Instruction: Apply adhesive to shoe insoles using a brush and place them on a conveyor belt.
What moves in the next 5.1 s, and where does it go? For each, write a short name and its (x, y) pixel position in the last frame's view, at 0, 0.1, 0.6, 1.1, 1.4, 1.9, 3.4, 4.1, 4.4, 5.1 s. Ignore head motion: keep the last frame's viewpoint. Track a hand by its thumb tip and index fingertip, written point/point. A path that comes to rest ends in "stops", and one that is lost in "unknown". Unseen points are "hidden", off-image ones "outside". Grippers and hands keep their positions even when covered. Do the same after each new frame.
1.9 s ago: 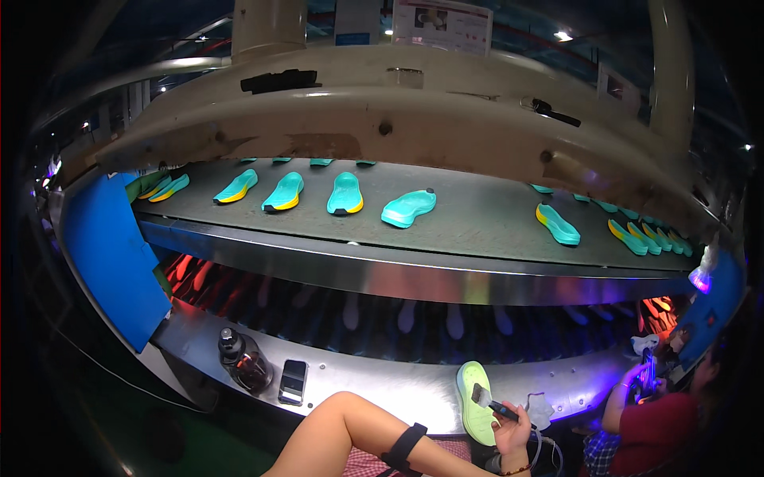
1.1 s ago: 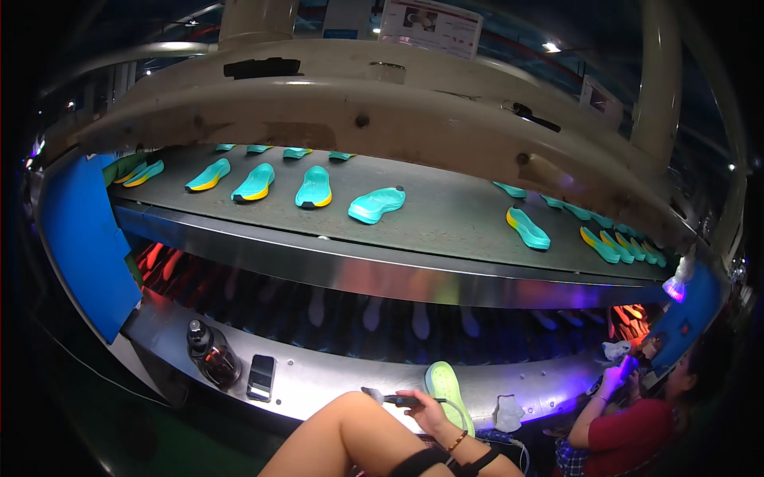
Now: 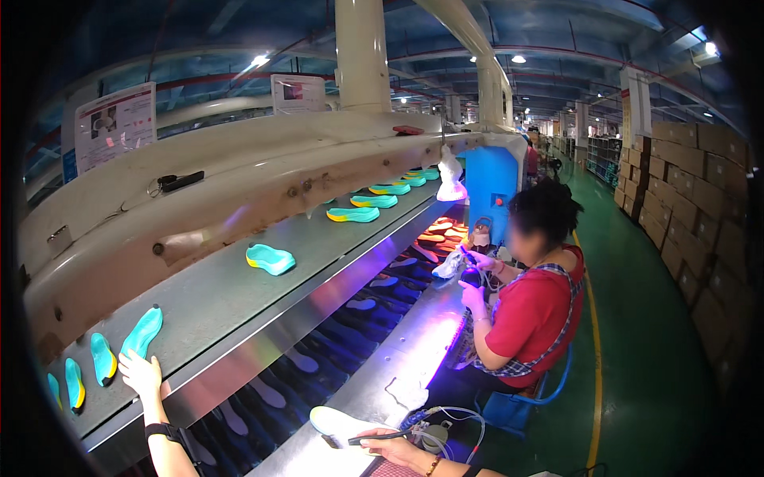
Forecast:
black-handled adhesive brush: (362, 439) (361, 441) (373, 426) (357, 438) (315, 459) outside outside outside outside (328, 472)
teal and yellow shoe sole: (142, 335) (139, 342) (195, 369) outside outside outside (234, 475) (281, 476) outside outside
left hand: (147, 363)/(125, 350) (146, 366)/(130, 353) (192, 406)/(171, 396) outside/(276, 473) outside/(296, 465) outside/(273, 471) outside/(236, 465) outside/(299, 476) outside outside/(276, 462)
right hand: (365, 443)/(359, 437) (364, 445)/(357, 439) (377, 429)/(371, 422) (364, 436)/(358, 432) (319, 461)/(309, 456) outside outside outside outside outside/(318, 473)

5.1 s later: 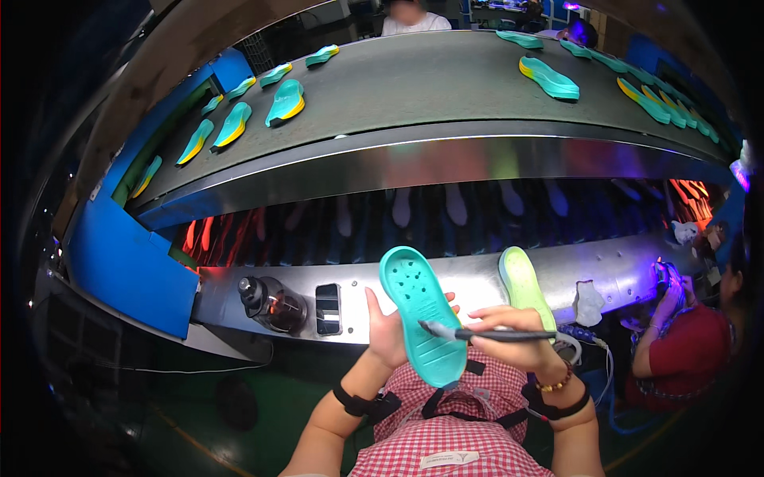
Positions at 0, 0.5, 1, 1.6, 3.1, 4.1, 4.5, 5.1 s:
black-handled adhesive brush: (486, 334) (482, 336) (485, 367) (478, 356) (520, 344) (488, 315) (520, 305) (519, 316)
teal and yellow shoe sole: (424, 315) (419, 319) (395, 300) (419, 269) (457, 314) (461, 302) (465, 293) (469, 298)
left hand: (369, 288)/(437, 280) (368, 293)/(429, 280) (336, 285)/(401, 265) (382, 288)/(424, 264) (430, 312)/(449, 302) (445, 303)/(459, 290) (435, 297)/(462, 290) (441, 302)/(469, 296)
right hand: (479, 346)/(475, 327) (471, 345)/(467, 328) (480, 385)/(471, 372) (468, 365)/(457, 349) (520, 356)/(503, 349) (481, 321)/(485, 303) (550, 289)/(524, 295) (544, 301)/(521, 308)

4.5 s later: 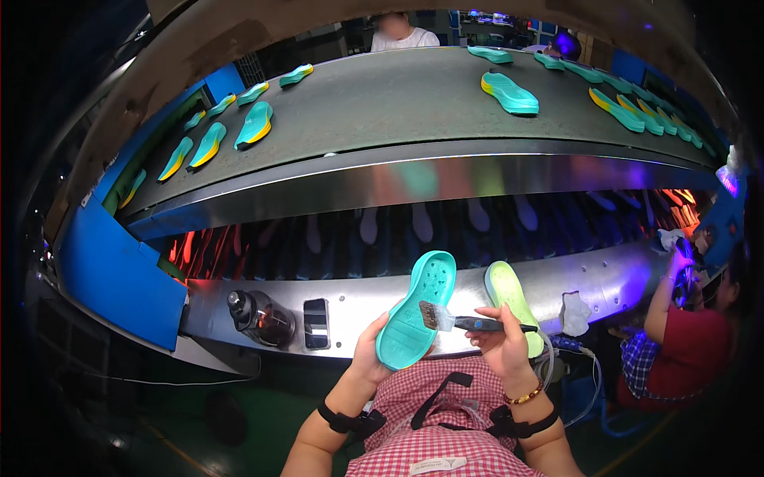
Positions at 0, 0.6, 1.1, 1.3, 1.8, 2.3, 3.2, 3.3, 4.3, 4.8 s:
black-handled adhesive brush: (473, 323) (472, 334) (457, 348) (457, 347) (479, 344) (488, 325) (468, 354) (468, 354) (480, 350) (510, 324)
teal and yellow shoe sole: (418, 310) (424, 314) (426, 314) (426, 313) (436, 314) (436, 316) (436, 313) (436, 313) (441, 308) (442, 304)
left hand: (387, 313)/(416, 306) (394, 318)/(424, 313) (393, 318)/(424, 312) (393, 318)/(423, 312) (407, 318)/(436, 313) (411, 318)/(431, 307) (419, 316)/(428, 301) (418, 316)/(427, 302) (425, 313)/(430, 298) (422, 311)/(430, 295)
right hand: (506, 307)/(477, 313) (499, 319)/(474, 326) (460, 361)/(454, 348) (459, 365)/(453, 351) (483, 356)/(477, 334) (490, 336)/(485, 317) (467, 362)/(458, 351) (468, 363)/(458, 352) (480, 359)/(471, 350) (520, 328)/(510, 319)

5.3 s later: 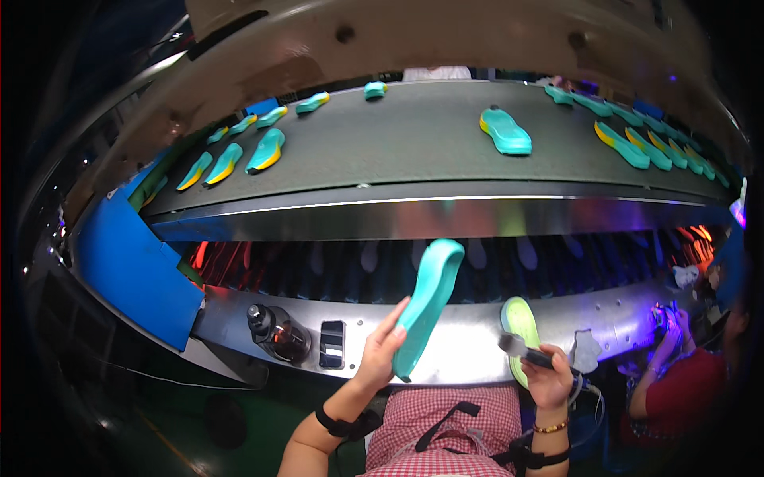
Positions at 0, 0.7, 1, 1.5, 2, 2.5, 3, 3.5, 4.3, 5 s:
black-handled adhesive brush: (529, 353) (539, 350) (544, 358) (550, 362) (539, 352) (487, 334) (480, 393) (482, 365) (496, 376) (500, 403)
teal and yellow shoe sole: (427, 308) (335, 147) stops
teal and yellow shoe sole: (505, 131) (505, 131) (505, 131) (501, 183) (444, 338) (460, 365) (432, 351) (439, 351) (406, 327) (484, 341)
left hand: (403, 325)/(406, 297) (515, 179)/(492, 145) (523, 178)/(507, 140) (479, 189)/(469, 183) (424, 332)/(456, 335) (413, 337)/(468, 336) (384, 328)/(435, 324) (387, 326)/(445, 319) (336, 322)/(411, 300) (441, 351)/(465, 349)
right hand: (556, 357)/(542, 346) (569, 355)/(551, 349) (554, 363)/(539, 353) (551, 367)/(552, 358) (543, 354)/(543, 346) (483, 335)/(480, 327) (473, 409)/(468, 398) (472, 376)/(467, 361) (489, 389)/(483, 376) (490, 412)/(479, 400)

